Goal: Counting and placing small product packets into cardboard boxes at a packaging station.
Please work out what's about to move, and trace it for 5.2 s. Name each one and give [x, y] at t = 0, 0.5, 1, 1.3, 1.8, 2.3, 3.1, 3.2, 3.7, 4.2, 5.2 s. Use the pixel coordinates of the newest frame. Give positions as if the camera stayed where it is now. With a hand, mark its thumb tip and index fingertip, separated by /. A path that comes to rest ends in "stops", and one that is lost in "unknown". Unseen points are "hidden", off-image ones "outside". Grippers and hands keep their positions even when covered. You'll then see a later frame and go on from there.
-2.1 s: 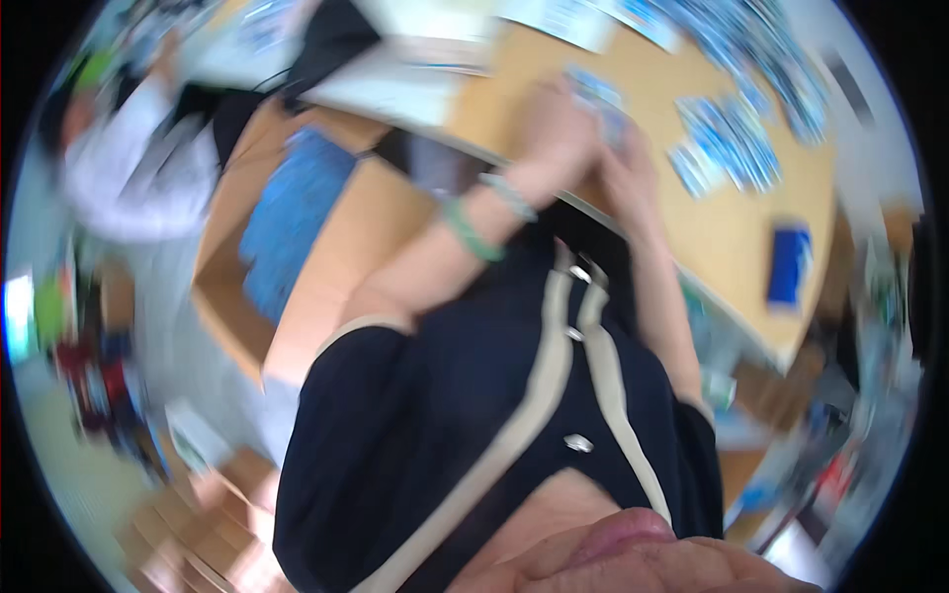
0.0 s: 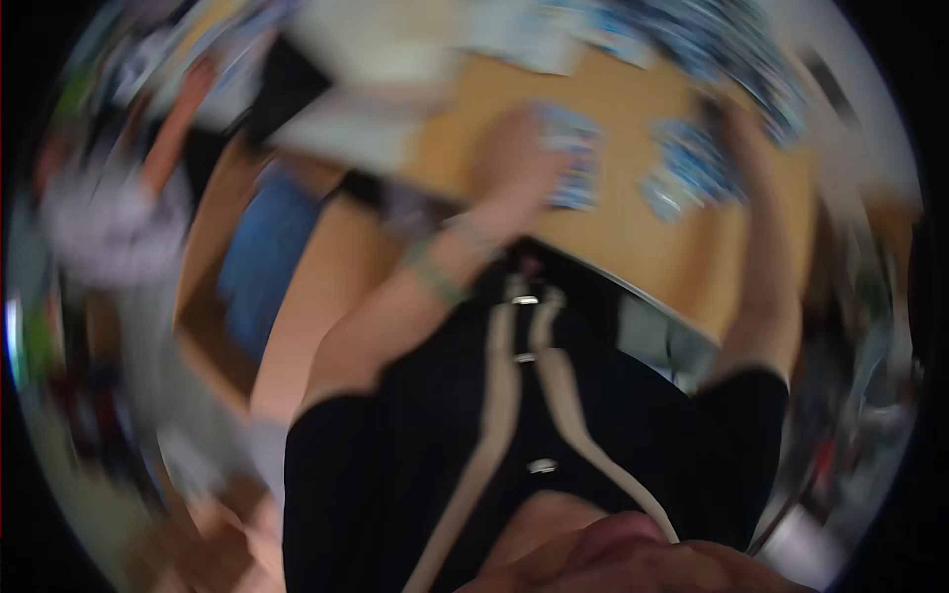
white and blue cardboard display box: [378, 59] [378, 59] [378, 59] [378, 59] [378, 59] [378, 59] [378, 59] [378, 59] [378, 59] [378, 59] [651, 82]
stack of blue and white packets: [566, 156] [632, 144] [620, 152] [615, 148] [616, 154] [620, 165] [612, 161] [618, 159] outside hidden hidden
blue and white packet: hidden hidden [775, 156] [646, 157] [626, 170] [629, 176] hidden hidden hidden hidden hidden
left hand: [598, 165]/[575, 142] [633, 143]/[605, 113] [623, 150]/[596, 118] [624, 155]/[592, 122] [631, 163]/[596, 128] [628, 168]/[594, 127] [615, 141]/[593, 141] [616, 152]/[591, 146] [506, 3]/[475, 4] outside/[440, 1] [688, 57]/[682, 30]
right hand: [746, 143]/[742, 135] [770, 158]/[773, 157] [764, 147]/[766, 149] [649, 170]/[662, 158] [623, 197]/[633, 174] [716, 190]/[721, 193] [611, 183]/[630, 180] [607, 197]/[623, 180] [556, 49]/outside [499, 49]/[469, 37] [625, 142]/[641, 138]

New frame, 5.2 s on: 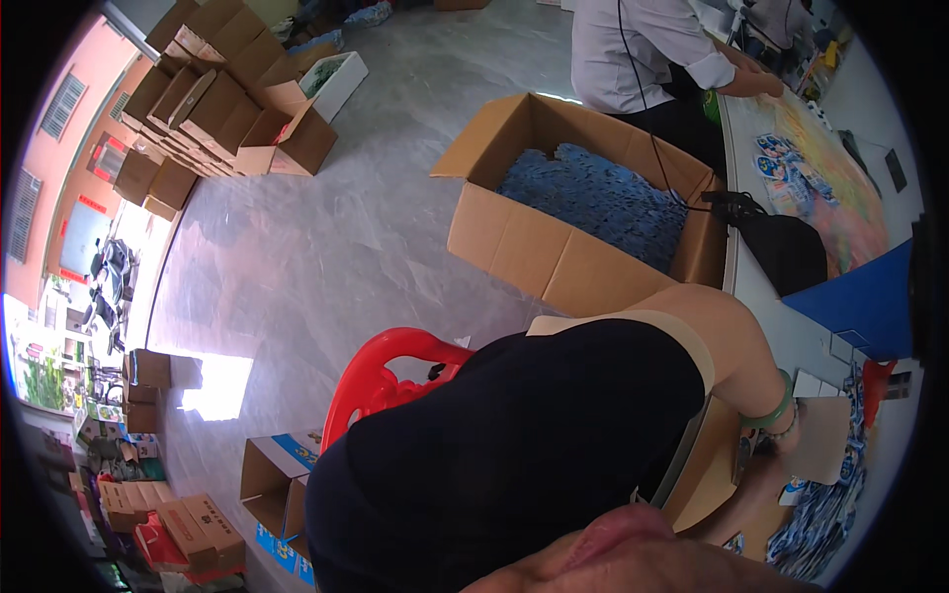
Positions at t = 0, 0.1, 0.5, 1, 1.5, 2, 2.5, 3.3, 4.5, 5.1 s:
white and blue cardboard display box: [808, 442] [814, 433] [808, 441] [790, 394] [785, 404] [783, 405] [776, 436] [783, 454] [797, 387] [797, 387]
stack of blue and white packets: hidden hidden hidden [786, 389] [778, 386] [775, 401] [760, 436] [756, 438] [766, 343] [766, 343]
stack of blue and white packets: hidden hidden hidden hidden hidden hidden hidden hidden [727, 568] [727, 477]
left hand: [813, 454]/[828, 442] [812, 449]/[825, 436] [793, 437]/[801, 425] [800, 353]/[804, 353] [781, 380]/[784, 378] [782, 386]/[778, 386] [775, 426]/[780, 417] [770, 455]/[776, 455] [738, 465]/[748, 470] [738, 479]/[737, 480]
right hand: [765, 444]/[765, 451] [766, 444]/[767, 451] [767, 446]/[772, 447] [787, 427]/[796, 418] [779, 389]/[786, 402] [780, 426]/[783, 425] [755, 457]/[757, 458] [744, 469]/[749, 480] [711, 571]/[719, 577] [716, 483]/[729, 494]

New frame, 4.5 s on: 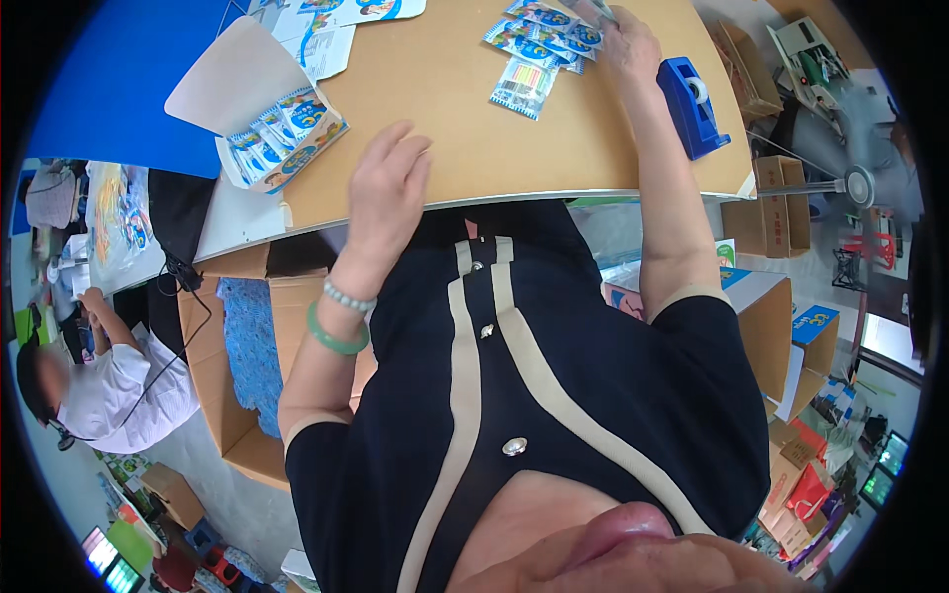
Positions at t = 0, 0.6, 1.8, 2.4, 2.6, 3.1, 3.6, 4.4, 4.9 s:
stack of blue and white packets: [590, 15] [450, 129] [435, 128] [414, 144] [415, 143] [414, 144] [408, 148] [394, 152] [388, 153]
small bunch of blue and white packets: hidden hidden hidden hidden hidden [543, 21] [565, 43] [438, 98] [406, 149]
left hand: [417, 153]/[417, 128] [445, 114]/[449, 105] [419, 129]/[422, 114] [412, 131]/[416, 120] [407, 133]/[411, 123] [405, 133]/[409, 122] [401, 137]/[404, 127] [387, 143]/[391, 137] [385, 132]/[396, 129]
right hand: [603, 42]/[605, 19] [465, 141]/[475, 106] [450, 121]/[448, 114] [480, 106]/[496, 92] [507, 100]/[527, 78] [566, 37]/[558, 20] [587, 44]/[587, 34] [462, 122]/[475, 111] [423, 164]/[419, 137]

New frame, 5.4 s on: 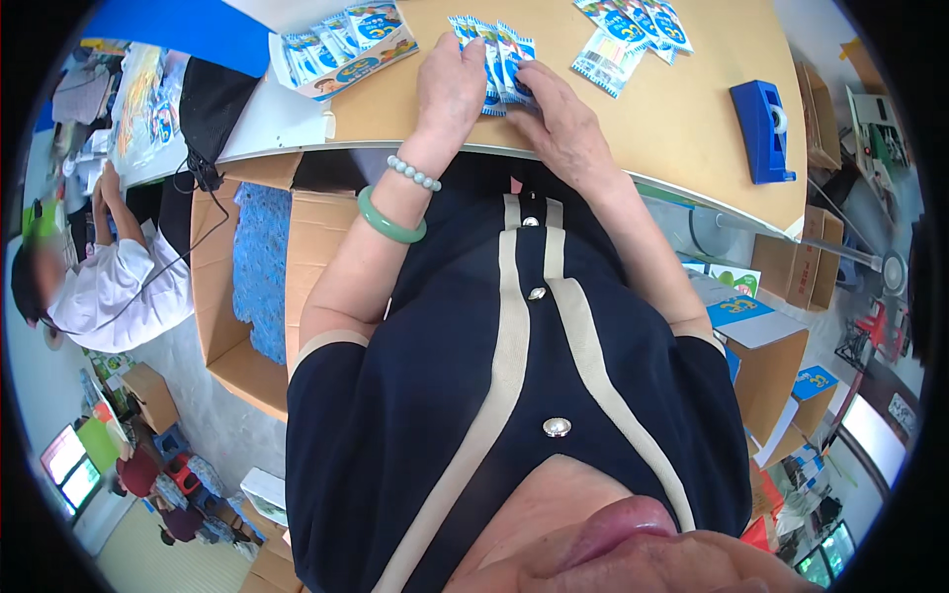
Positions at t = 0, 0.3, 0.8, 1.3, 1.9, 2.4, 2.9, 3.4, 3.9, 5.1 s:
stack of blue and white packets: [494, 65] [483, 56] [487, 68] [491, 63] [495, 46] [508, 58] [498, 57] [486, 37] [497, 40] hidden
small bunch of blue and white packets: [663, 27] [663, 27] [645, 19] [670, 10] [520, 76] hidden hidden hidden hidden hidden
blue and white packet: [615, 21] [615, 21] [615, 21] [615, 21] [615, 21] [633, 6] [631, 14] [522, 37] hidden hidden
left hand: [482, 41]/[470, 54] [490, 41]/[475, 48] [485, 52]/[458, 54] [485, 50]/[456, 50] [522, 37]/[481, 39] [518, 53]/[472, 46] [510, 53]/[463, 46] [510, 48]/[469, 47] [509, 37]/[464, 32] unknown
right hand: [524, 106]/[523, 75] [515, 100]/[506, 66] [664, 33]/[673, 32] [650, 11]/[656, 13] [517, 89]/[528, 63] [632, 12]/[653, 16] [648, 34]/[651, 21] [520, 66]/[525, 39] [545, 38]/[542, 26] [654, 31]/[669, 28]

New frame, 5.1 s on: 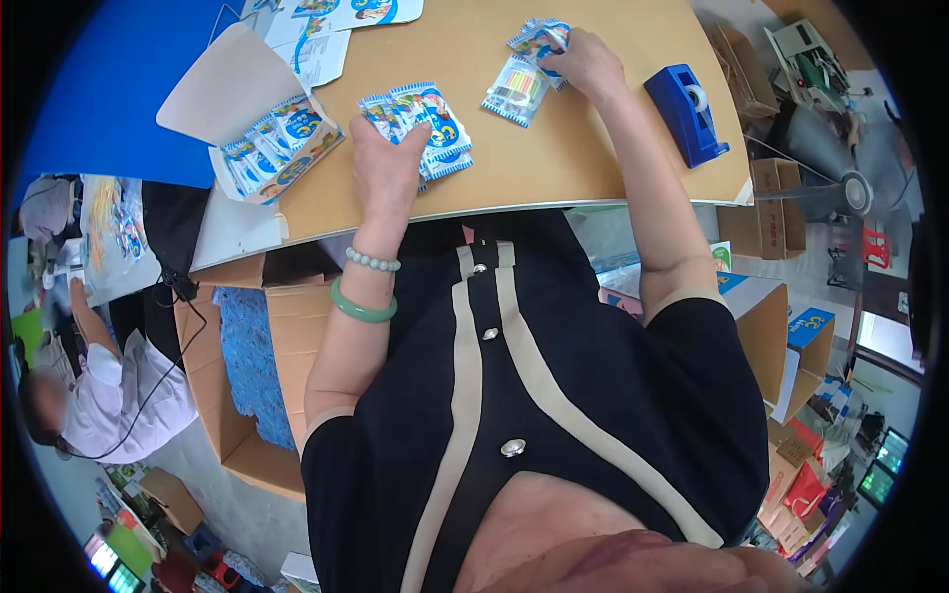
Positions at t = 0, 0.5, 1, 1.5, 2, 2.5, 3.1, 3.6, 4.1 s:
stack of blue and white packets: hidden [411, 141] [415, 143] [411, 142] [421, 136] [443, 131] [419, 139] [420, 149] [421, 154]
blue and white packet: [546, 47] [521, 50] [545, 55] [450, 117] [450, 157] [467, 126] hidden hidden hidden
blue and white packet: [534, 34] [551, 40] [551, 40] [551, 40] [551, 40] [551, 40] [537, 50] [551, 60] [460, 128]
right hand: [554, 59]/[570, 48] [539, 56]/[556, 47] [564, 66]/[570, 47] [460, 130]/[464, 96] [455, 180]/[457, 131] [547, 84]/[527, 64] [544, 49]/[561, 36] [547, 61]/[552, 57] [454, 149]/[469, 136]

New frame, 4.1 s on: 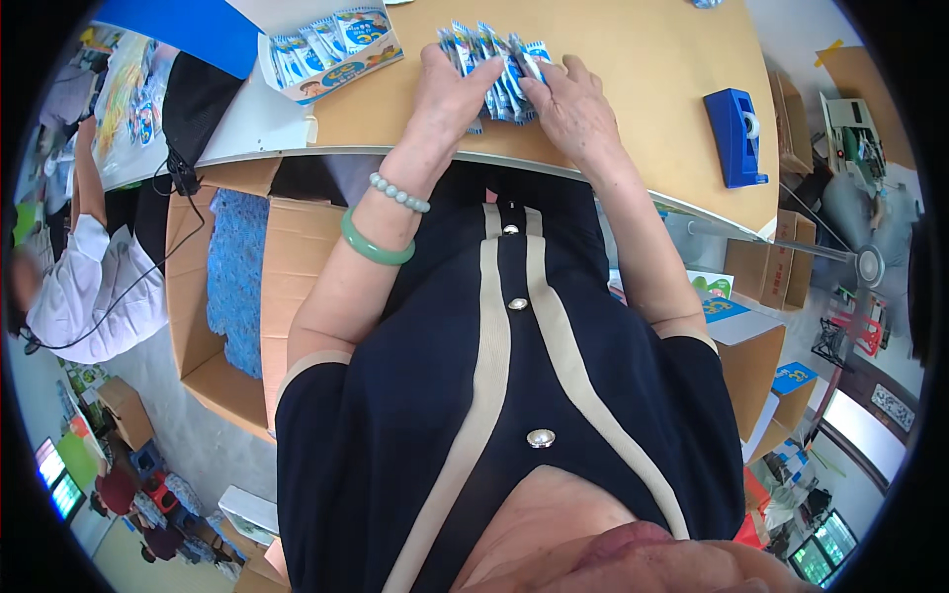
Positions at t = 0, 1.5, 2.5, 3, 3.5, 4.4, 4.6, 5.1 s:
white and blue cardboard display box: [326, 47] [326, 47] [326, 47] [326, 47] [326, 47] [332, 42] [409, 32] [469, 53]
stack of blue and white packets: [488, 71] [479, 75] [337, 28] [288, 30] [278, 50] [300, 52] [378, 56] [454, 65]
left hand: [502, 64]/[458, 55] [482, 85]/[429, 58] [322, 33]/[298, 31] [276, 45]/[252, 34] [268, 71]/[254, 68] [262, 60]/[261, 48] [340, 59]/[327, 34] [423, 51]/[405, 30]
right hand: [527, 73]/[540, 70] [550, 82]/[568, 72] [370, 79]/[371, 15] [306, 66]/[321, 42] [315, 59]/[326, 39] [332, 4]/outside [421, 3]/outside [489, 37]/[496, 20]

